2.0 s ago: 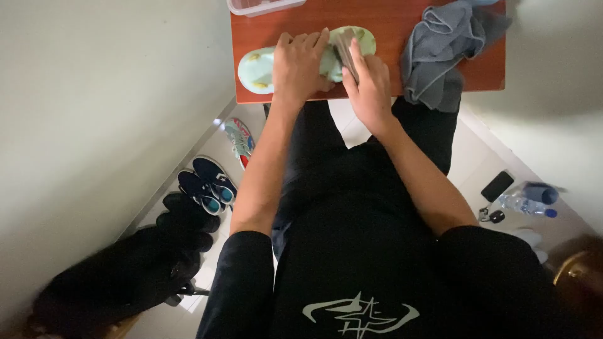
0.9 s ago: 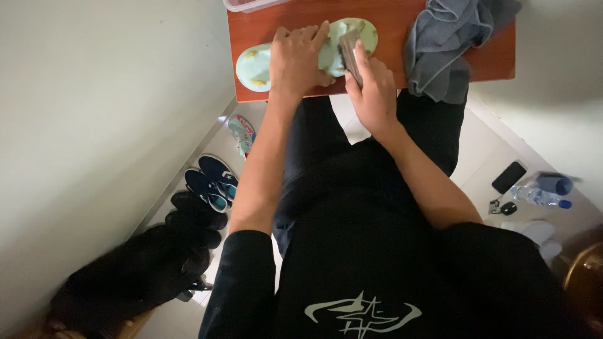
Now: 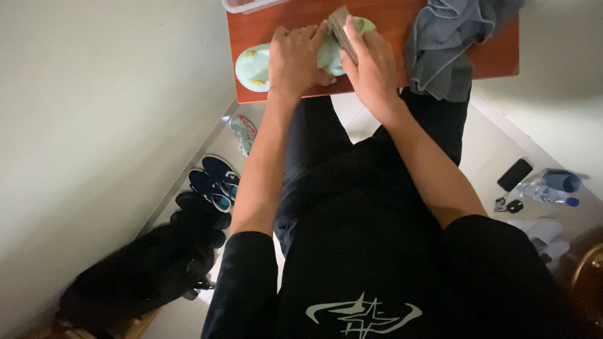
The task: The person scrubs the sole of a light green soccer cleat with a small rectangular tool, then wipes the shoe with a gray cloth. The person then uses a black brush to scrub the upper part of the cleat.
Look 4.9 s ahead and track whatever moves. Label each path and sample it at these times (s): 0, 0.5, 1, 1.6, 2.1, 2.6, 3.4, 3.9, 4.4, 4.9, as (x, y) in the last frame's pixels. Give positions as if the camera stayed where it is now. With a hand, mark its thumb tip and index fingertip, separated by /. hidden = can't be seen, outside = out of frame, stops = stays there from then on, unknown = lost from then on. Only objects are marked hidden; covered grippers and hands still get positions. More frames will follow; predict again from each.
small brown rectangular brush: (344, 33) (352, 58) (349, 51) (346, 41) (340, 20) (349, 42) (345, 33) (356, 64) (343, 23) (367, 61)
right hand: (344, 51)/(349, 19) (349, 73)/(357, 41) (346, 66)/(354, 34) (342, 59)/(350, 26) (338, 36)/(344, 5) (344, 57)/(353, 26) (342, 48)/(348, 18) (351, 80)/(361, 49) (340, 39)/(348, 6) (368, 74)/(382, 38)

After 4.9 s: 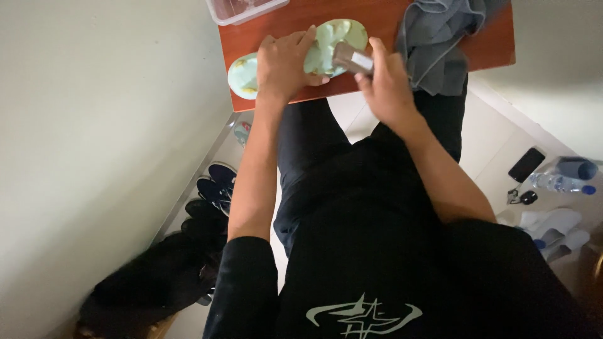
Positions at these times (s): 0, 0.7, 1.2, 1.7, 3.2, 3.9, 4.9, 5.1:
small brown rectangular brush: (358, 61) (349, 35) (364, 22) (366, 29) (339, 57) (369, 38) (357, 45) (371, 33)
right hand: (360, 74)/(371, 38) (329, 49)/(348, 26) (344, 32)/(360, 1) (348, 39)/(368, 18) (320, 71)/(338, 43) (350, 49)/(370, 28) (341, 57)/(356, 32) (352, 41)/(368, 21)

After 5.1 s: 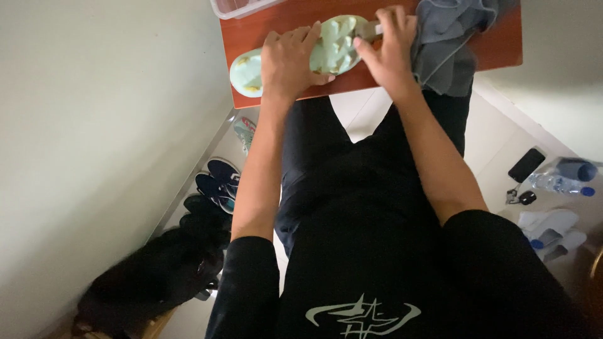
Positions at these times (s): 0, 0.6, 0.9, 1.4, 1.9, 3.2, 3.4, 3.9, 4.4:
small brown rectangular brush: (377, 30) (361, 27) (362, 29) (359, 30) (355, 34) (377, 19) (357, 8) (335, 10) (360, 7)
right hand: (357, 38)/(373, 18) (342, 34)/(362, 14) (341, 39)/(361, 14) (339, 41)/(357, 15) (332, 43)/(352, 19) (365, 19)/outside (343, 13)/outside (315, 18)/(332, 1) (347, 3)/outside

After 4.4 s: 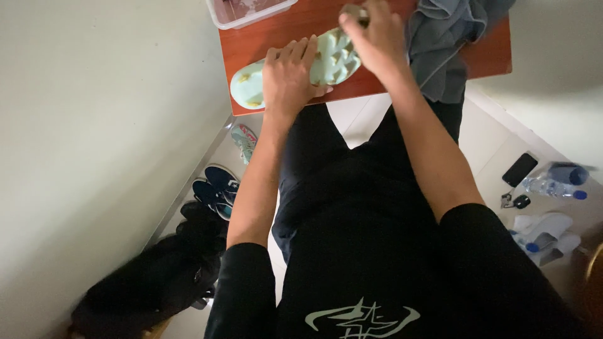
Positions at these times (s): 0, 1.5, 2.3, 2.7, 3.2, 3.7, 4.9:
small brown rectangular brush: (357, 17) (354, 60) (356, 54) (381, 36) (364, 58) (364, 60) (333, 60)
left hand: (329, 91)/(312, 38) (329, 86)/(309, 33) (328, 86)/(310, 34) (327, 83)/(307, 34) (325, 77)/(309, 31) (311, 90)/(307, 34) (295, 101)/(285, 48)
right hand: (345, 14)/(355, 10) (337, 70)/(354, 47) (340, 66)/(353, 44) (363, 44)/(382, 25) (349, 72)/(362, 45) (345, 67)/(365, 43) (328, 73)/(335, 46)

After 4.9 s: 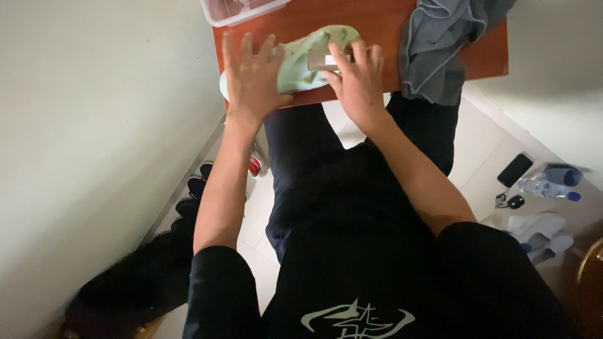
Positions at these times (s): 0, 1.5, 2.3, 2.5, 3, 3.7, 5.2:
small brown rectangular brush: (330, 60) (310, 93) (323, 64) (325, 70) (321, 48) (305, 63) (327, 55)
left hand: (290, 101)/(281, 47) (284, 83)/(281, 58) (289, 97)/(283, 57) (291, 98)/(283, 61) (293, 100)/(283, 60) (290, 95)/(281, 61) (288, 86)/(281, 56)
right hand: (325, 72)/(332, 46) (309, 91)/(315, 82) (319, 73)/(330, 57) (321, 77)/(327, 64) (315, 64)/(327, 35) (304, 73)/(310, 60) (330, 67)/(326, 45)

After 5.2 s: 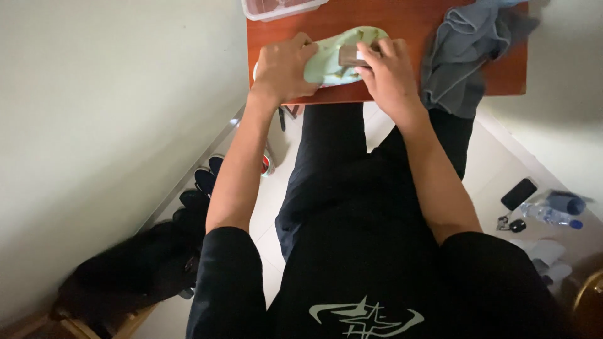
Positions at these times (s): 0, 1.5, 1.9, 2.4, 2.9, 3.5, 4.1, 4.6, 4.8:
light green soccer cleat: (321, 61) (339, 56) (341, 54) (343, 52) (344, 53) (344, 55) (343, 56) (341, 50) (340, 49)
small brown rectangular brush: (359, 56) (345, 55) (328, 63) (351, 55) (301, 86) (315, 70) (331, 61) (342, 65) (336, 77)
left hand: (317, 83)/(313, 53) (316, 93)/(300, 64) (320, 91)/(304, 65) (318, 102)/(302, 58) (317, 101)/(307, 59) (325, 100)/(306, 59) (324, 99)/(305, 59) (319, 98)/(303, 52) (318, 93)/(299, 50)
right hand: (360, 68)/(360, 46) (342, 64)/(351, 45) (325, 77)/(336, 46) (347, 67)/(357, 43) (313, 90)/(303, 78) (333, 75)/(314, 61) (348, 65)/(335, 53) (347, 71)/(341, 57) (347, 73)/(336, 67)

